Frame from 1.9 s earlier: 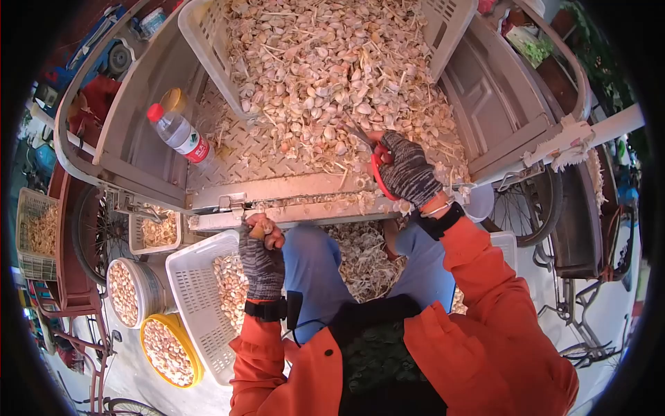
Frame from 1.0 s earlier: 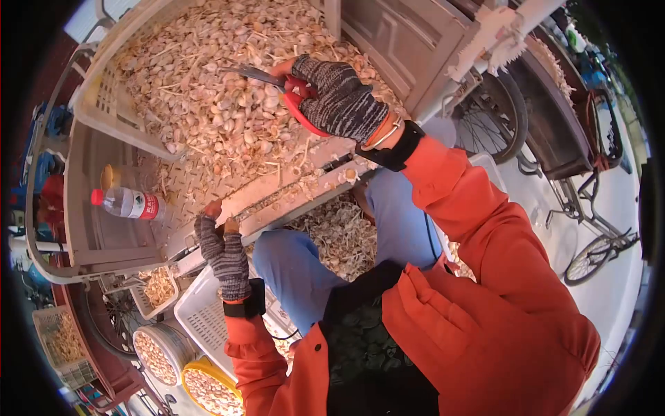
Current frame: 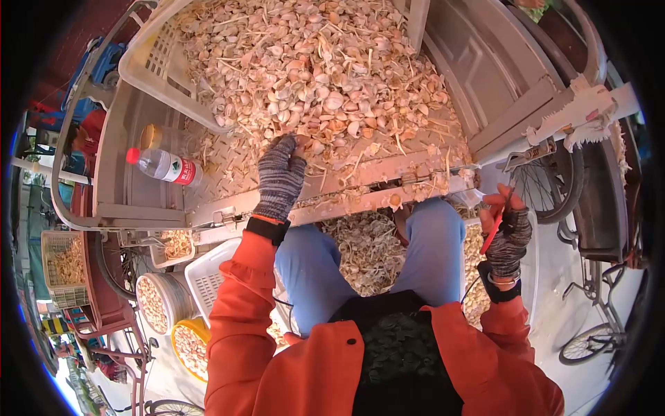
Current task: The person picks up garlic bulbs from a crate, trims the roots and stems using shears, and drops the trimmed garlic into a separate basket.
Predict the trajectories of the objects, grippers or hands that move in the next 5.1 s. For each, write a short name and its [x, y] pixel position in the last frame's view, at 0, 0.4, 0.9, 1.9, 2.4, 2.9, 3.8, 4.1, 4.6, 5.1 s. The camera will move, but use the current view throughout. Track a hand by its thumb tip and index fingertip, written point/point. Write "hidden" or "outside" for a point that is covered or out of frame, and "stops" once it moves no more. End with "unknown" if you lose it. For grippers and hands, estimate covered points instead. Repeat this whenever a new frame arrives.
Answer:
red-handled shears: [498, 218] [379, 168] [377, 214] [372, 246] [369, 256] [353, 241] [345, 209] [322, 195] [346, 233] [333, 246]
pale garlic bulb: hidden hidden [315, 179] [334, 228] [323, 232] [310, 221] hidden hidden hidden hidden
small garlic bulb: hidden hidden hidden hidden hidden hidden hidden [260, 168] [297, 218] [302, 217]
left hand: [301, 152]/[303, 140] [313, 157]/[306, 134] [298, 188]/[306, 178] [337, 233]/[329, 221] [324, 240]/[317, 225] [307, 224]/[306, 216] [258, 155]/[251, 142] [252, 171]/[257, 157] [281, 217]/[295, 201] [285, 207]/[292, 203]
right hand: [481, 212]/[503, 186] [365, 183]/[373, 155] [371, 230]/[374, 195] [368, 258]/[366, 231] [364, 254]/[360, 246] [349, 247]/[349, 232] [342, 222]/[343, 204] [320, 207]/[318, 186] [357, 236]/[344, 219] [347, 250]/[335, 225]

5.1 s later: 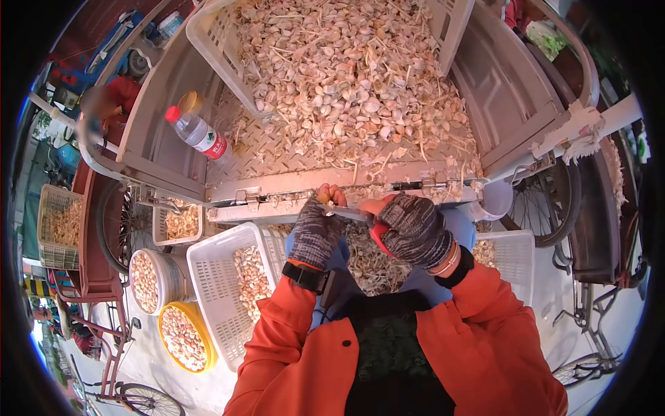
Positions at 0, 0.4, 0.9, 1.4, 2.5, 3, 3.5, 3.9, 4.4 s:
red-handled shears: [369, 220] [397, 191] [413, 193] [399, 161] [383, 217] [372, 244] [396, 245] [407, 235] [421, 203]
garlic bulb with stem: hidden hidden hidden hidden [343, 191] [334, 209] hidden hidden hidden
left hand: [317, 190]/[323, 187] [336, 131]/[331, 117] [342, 141]/[333, 131] [338, 122]/[340, 124] [339, 191]/[343, 182] [321, 214]/[329, 202] [257, 278]/[233, 267] [332, 138]/[340, 121] [358, 161]/[356, 157]
right hand: [380, 227]/[375, 200] [392, 203]/[396, 182] [411, 203]/[413, 182] [401, 169]/[398, 151] [377, 222]/[378, 209] [364, 247]/[354, 247] [390, 262]/[398, 242] [404, 248]/[408, 230] [412, 221]/[424, 194]

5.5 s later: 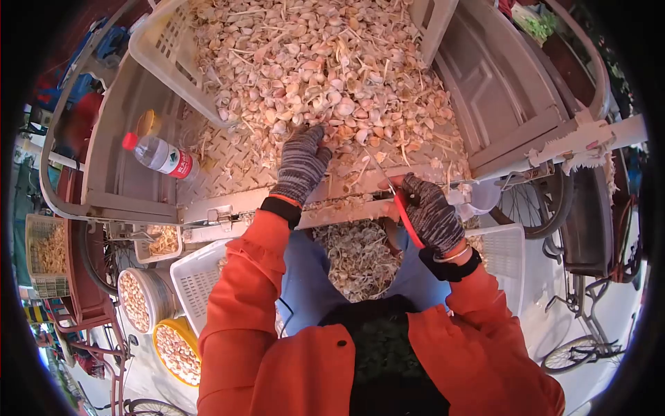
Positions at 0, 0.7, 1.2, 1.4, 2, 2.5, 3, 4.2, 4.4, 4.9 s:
red-handled shears: [397, 198] [375, 150] [371, 197] [377, 209] [383, 232] [411, 166] [408, 206] [420, 201] [420, 198] [398, 243]
handful of garlic cloves: hidden [347, 160] [352, 206] [352, 220] [227, 277] hidden hidden hidden hidden hidden
small garlic bulb: hidden hidden hidden hidden hidden hidden hidden hidden [340, 133] [368, 207]
left hand: [326, 144]/[324, 133] [344, 168]/[338, 153] [347, 203]/[336, 183] [330, 213]/[343, 209] [225, 272]/[228, 267] [354, 143]/[352, 121] [376, 168]/[375, 157] [350, 152]/[354, 134] [352, 141]/[351, 134] [366, 206]/[366, 195]
right hand: [388, 207]/[389, 187] [352, 147]/[358, 137] [353, 207]/[350, 183] [363, 221]/[357, 200] [387, 234]/[380, 223] [406, 174]/[404, 156] [400, 218]/[411, 193] [408, 207]/[412, 194] [412, 209]/[419, 191] [387, 254]/[398, 231]

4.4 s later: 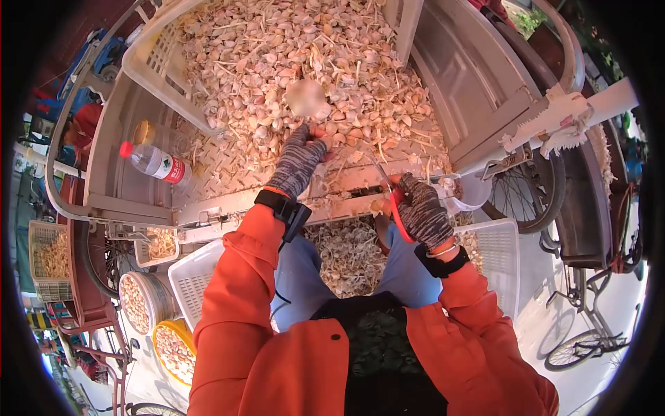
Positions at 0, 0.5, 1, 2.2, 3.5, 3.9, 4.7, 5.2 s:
red-handled shears: [392, 191] [368, 236] [380, 218] [377, 217] [352, 131] [389, 204] [380, 246] [409, 190]
small garlic bulb: [315, 134] [336, 202] [319, 203] hidden hidden hidden hidden hidden
garlic bulb with stem: hidden hidden hidden [332, 184] [276, 180] [337, 195] [346, 225] [327, 177]
left hand: [326, 141]/[326, 134] [333, 200]/[334, 190] [315, 202]/[314, 194] [321, 171]/[326, 169] [279, 185]/[279, 171] [338, 197]/[336, 183] [348, 229]/[340, 220] [319, 173]/[320, 162]
right hand: [384, 203]/[391, 185] [357, 246]/[369, 224] [370, 225]/[358, 221] [378, 226]/[382, 209] [355, 137]/[352, 121] [381, 215]/[390, 186] [373, 257]/[374, 237] [394, 192]/[404, 173]

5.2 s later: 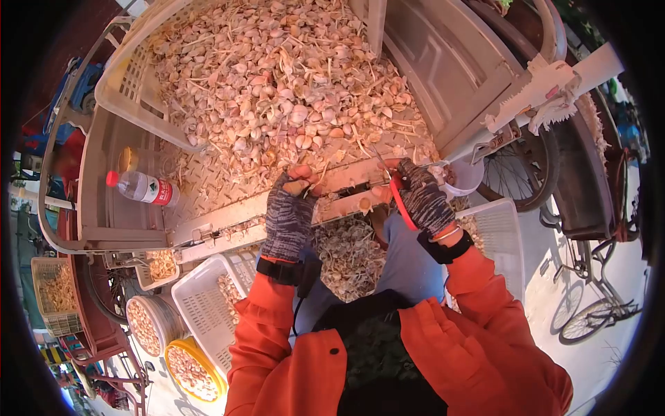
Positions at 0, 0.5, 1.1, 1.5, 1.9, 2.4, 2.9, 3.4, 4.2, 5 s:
red-handled shears: [395, 185] [391, 141] [341, 126] [375, 181] [364, 242] [358, 248] [383, 136] [389, 185] [380, 108] [336, 217]
pinkish garlic bulb: hidden hidden [333, 144] [318, 188] [323, 219] [310, 234] hidden hidden hidden hidden
left hand: [300, 179]/[300, 168] [333, 141]/[334, 119] [329, 148]/[335, 142] [304, 189]/[315, 185] [307, 213]/[326, 215] [304, 232]/[319, 237] [215, 302]/[204, 292] [334, 156]/[340, 135] [337, 135]/[339, 130] [323, 216]/[331, 217]
right hand: [379, 189]/[388, 168] [391, 145]/[389, 132] [344, 134]/[339, 113] [367, 190]/[367, 159] [363, 257]/[360, 229] [352, 257]/[347, 250] [387, 136]/[381, 116] [384, 195]/[373, 165] [383, 105]/[383, 99] [343, 228]/[338, 204]

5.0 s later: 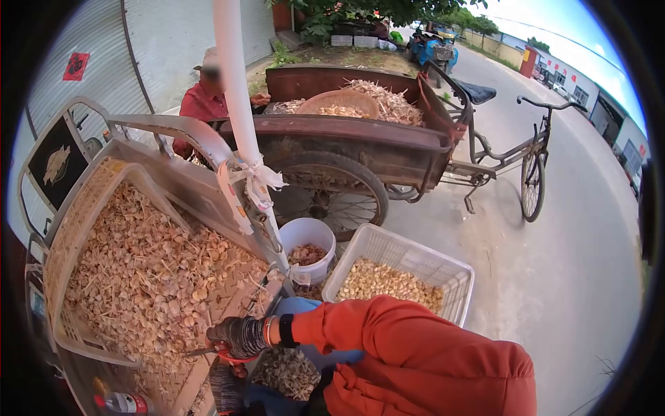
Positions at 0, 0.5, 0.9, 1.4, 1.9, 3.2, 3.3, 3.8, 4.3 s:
red-handled shears: [218, 352] [236, 371] [242, 347] [250, 351] [263, 356] [212, 296] [207, 298] [216, 343] [214, 349]
garlic clove cluster: hidden hidden hidden hidden hidden [200, 305] [198, 310] [206, 349] [213, 359]
left hand: [221, 356]/[227, 354] [249, 384]/[248, 379] [238, 375]/[234, 370] [228, 367]/[224, 361] [241, 368]/[234, 362] [203, 310]/[196, 305] [200, 317]/[194, 312] [202, 358]/[199, 349] [208, 369]/[206, 358]
right hand: [227, 355]/[213, 344] [246, 375]/[233, 366] [249, 358]/[241, 350] [257, 359]/[240, 342] [267, 356]/[255, 351] [208, 305]/[196, 292] [204, 316]/[196, 302] [212, 351]/[197, 336] [215, 363]/[205, 347]

